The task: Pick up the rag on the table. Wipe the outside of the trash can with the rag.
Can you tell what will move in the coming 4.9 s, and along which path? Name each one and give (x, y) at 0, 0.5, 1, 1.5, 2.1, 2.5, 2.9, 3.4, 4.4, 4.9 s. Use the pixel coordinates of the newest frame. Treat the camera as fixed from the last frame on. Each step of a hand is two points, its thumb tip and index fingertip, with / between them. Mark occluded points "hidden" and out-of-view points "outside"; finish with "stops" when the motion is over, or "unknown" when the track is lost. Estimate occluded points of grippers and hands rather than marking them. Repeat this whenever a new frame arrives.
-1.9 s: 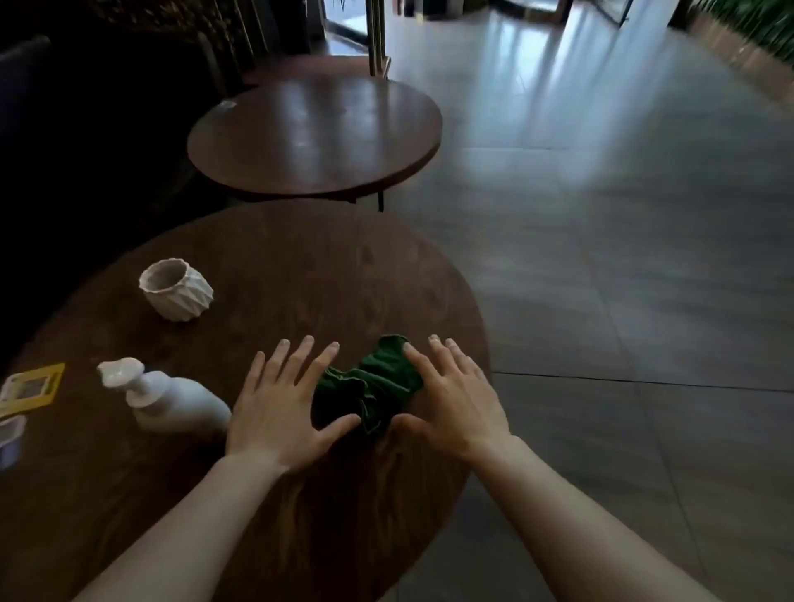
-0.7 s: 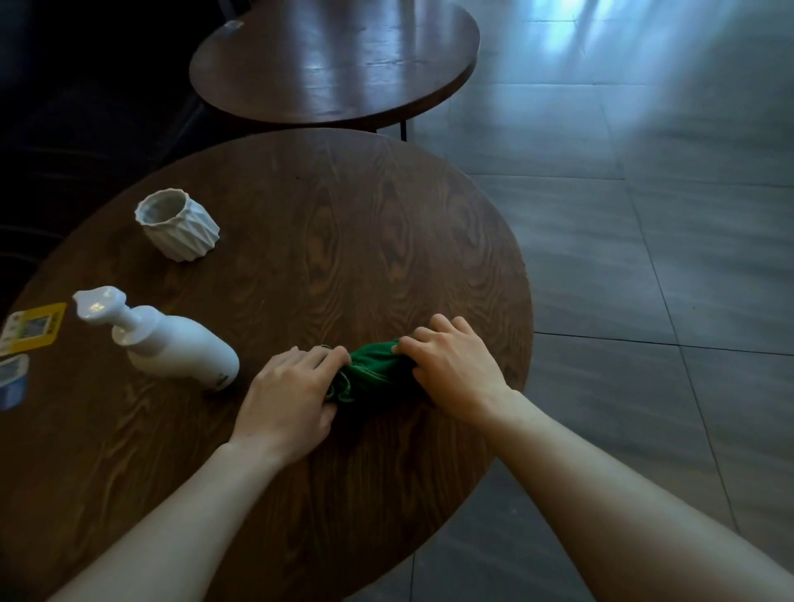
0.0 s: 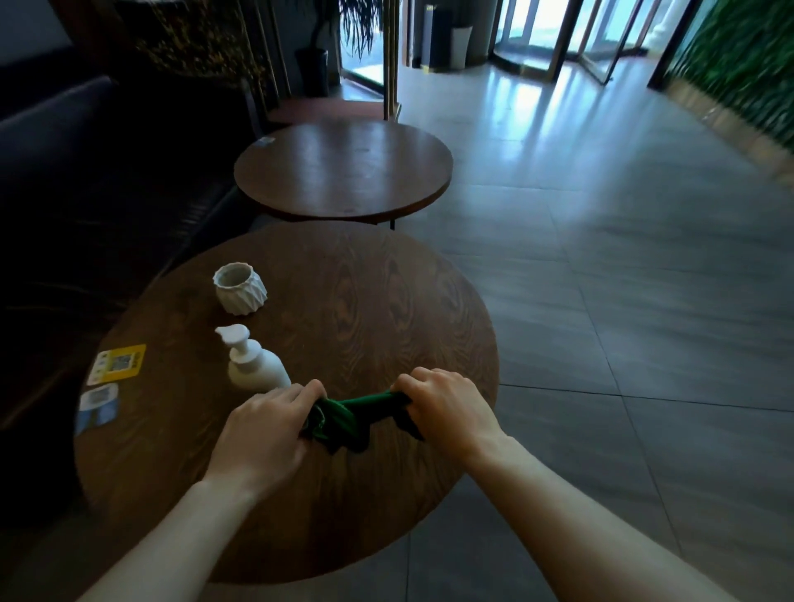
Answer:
green rag: (359, 418) (116, 506) hidden hidden hidden hidden outside outside outside outside
left hand: (302, 442)/(322, 404) (9, 511)/(41, 438) unknown
right hand: (401, 401)/(392, 384) (263, 445)/(269, 424) unknown

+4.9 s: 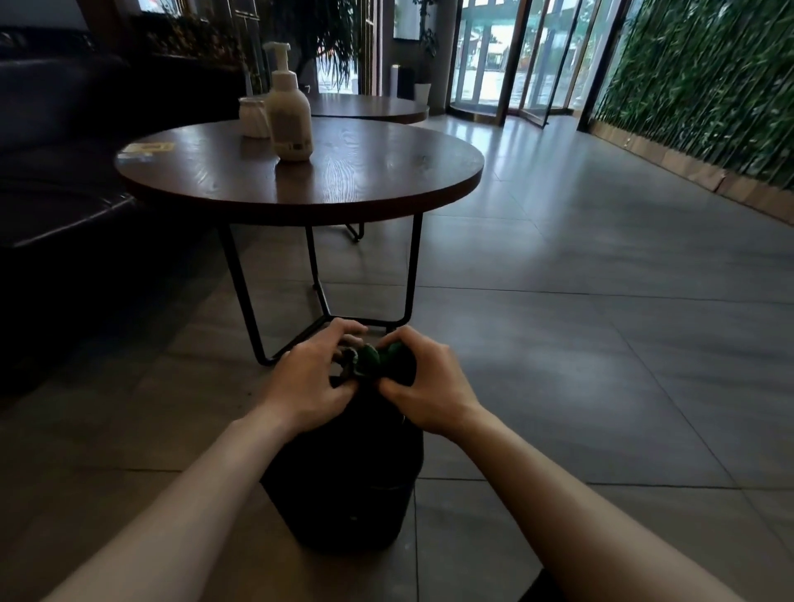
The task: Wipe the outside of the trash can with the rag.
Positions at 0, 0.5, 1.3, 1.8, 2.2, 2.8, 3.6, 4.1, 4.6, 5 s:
green rag: (376, 364) (423, 399) (435, 401) (406, 415) (367, 419) (355, 541) (365, 560) (375, 439) (384, 460) (372, 450)
black trash can: (344, 465) (344, 465) (346, 515) stops
left hand: (365, 384)/(366, 334) (322, 504)/(328, 443) (340, 458)/(341, 448) (335, 505)/(337, 403) (330, 482)/(339, 394) (315, 490)/(339, 401) (313, 481)/(342, 401) (313, 474)/(339, 398) (316, 477)/(343, 402) (317, 473)/(345, 403)
right hand: (379, 382)/(378, 351) (427, 407)/(425, 379) (438, 406)/(439, 379) (413, 426)/(416, 398) (379, 446)/(370, 408) (349, 594)/(323, 580) outside (358, 491)/(347, 463) (381, 477)/(380, 442) (349, 524)/(353, 461)

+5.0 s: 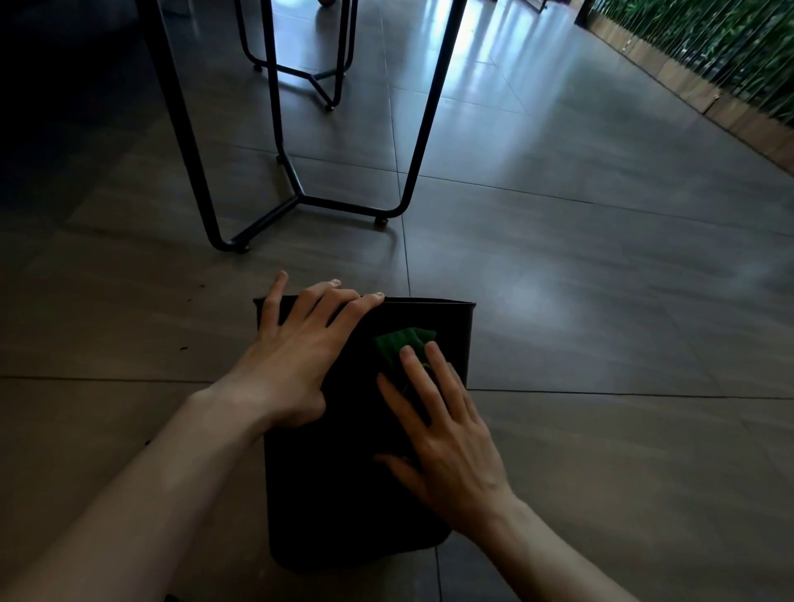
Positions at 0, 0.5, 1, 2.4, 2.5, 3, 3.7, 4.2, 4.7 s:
green rag: (408, 356) (384, 418) (409, 501) (441, 429) (423, 350) (416, 427) (425, 344) (429, 374) (402, 429)
right hand: (377, 451)/(385, 371) (407, 449)/(374, 420) (398, 545)/(362, 540) (416, 468)/(387, 447) (440, 384)/(418, 351) (411, 466)/(379, 450) (434, 384)/(413, 345) (406, 427)/(382, 395) (384, 483)/(357, 467)

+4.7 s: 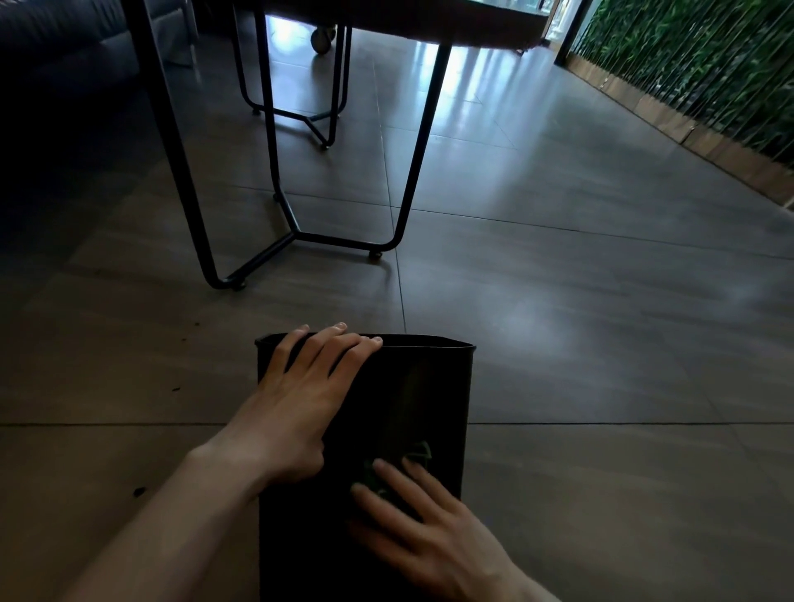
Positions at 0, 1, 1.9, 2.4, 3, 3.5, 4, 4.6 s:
green rag: (397, 472) (419, 424) (444, 352) (453, 444) (444, 499) (563, 424) (561, 431) (520, 380)
black trash can: (362, 474) (360, 476) (366, 481) (366, 480) (371, 482) (359, 490) (366, 490) (403, 474)
left hand: (327, 435)/(378, 332) (327, 433)/(378, 333) (325, 439)/(380, 338) (327, 439)/(382, 337) (331, 443)/(388, 340) (377, 399)/(369, 363) (354, 400)/(349, 386) (337, 360)/(347, 330)
right hand: (380, 531)/(351, 515) (386, 480)/(375, 444) (446, 403)/(442, 349) (460, 496)/(442, 448) (448, 550)/(425, 540) (521, 398)/(541, 369) (498, 413)/(489, 396) (488, 391)/(482, 373)

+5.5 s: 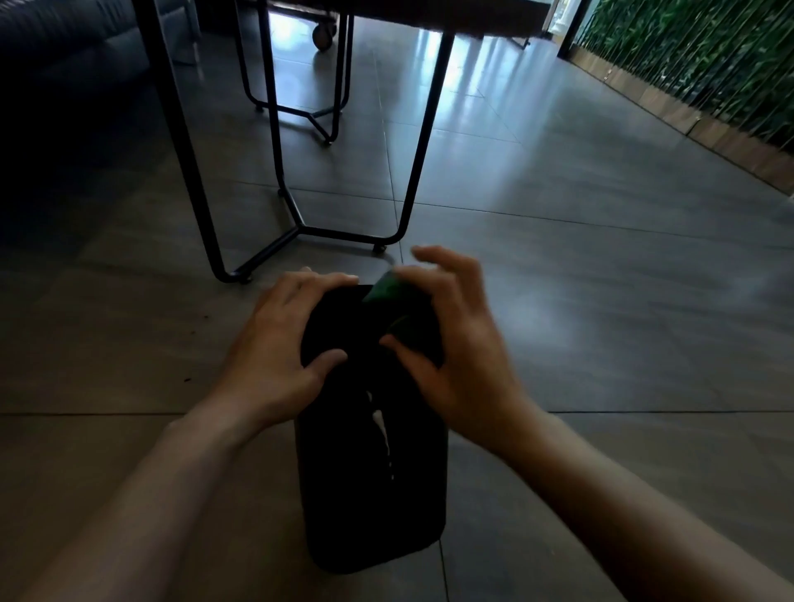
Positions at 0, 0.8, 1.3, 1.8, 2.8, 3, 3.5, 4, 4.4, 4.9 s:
green rag: (402, 308) (388, 309) (376, 383) (390, 471) (381, 457) (366, 379) (382, 499) (387, 390) (379, 322) (398, 391)
black trash can: (372, 429) (355, 426) (356, 425) (361, 423) (359, 426) (358, 428) (359, 428) stops
left hand: (343, 353)/(353, 277) (322, 347)/(334, 281) (321, 349)/(337, 284) (323, 348)/(334, 279) (325, 352)/(340, 286) stops
right hand: (392, 336)/(403, 274) (359, 352)/(358, 300) (345, 451)/(307, 426) (352, 532)/(314, 523) (352, 514)/(317, 507) (364, 415)/(337, 377) (365, 539)/(332, 543) (343, 460)/(317, 436) (371, 356)/(368, 304) (361, 451)/(334, 430)

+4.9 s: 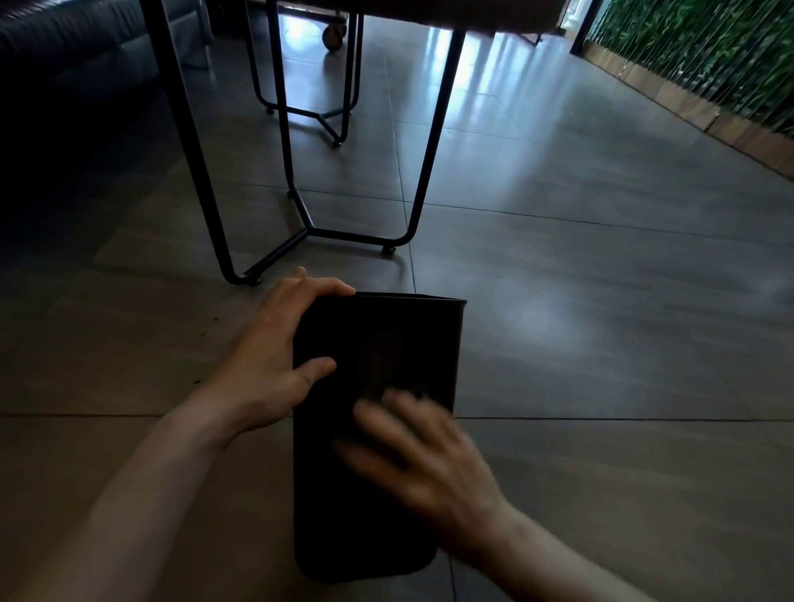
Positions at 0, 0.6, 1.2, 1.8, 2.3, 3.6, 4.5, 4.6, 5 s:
green rag: (407, 401) (396, 407) (397, 403) (401, 453) (404, 494) (400, 342) (399, 328) (393, 363) (435, 507)
left hand: (332, 361)/(350, 293) (333, 364)/(351, 293) (333, 369)/(352, 296) (331, 361)/(353, 300) (333, 360)/(353, 299) (330, 359)/(351, 297) (330, 363)/(353, 300) (329, 364)/(351, 302) (364, 362)/(351, 309)
right hand: (368, 462)/(341, 440) (370, 463)/(342, 442) (377, 458)/(351, 433) (381, 513)/(347, 502) (372, 534)/(335, 524) (399, 369)/(410, 312) (382, 371)/(383, 315) (373, 409)/(366, 365) (392, 544)/(366, 530)

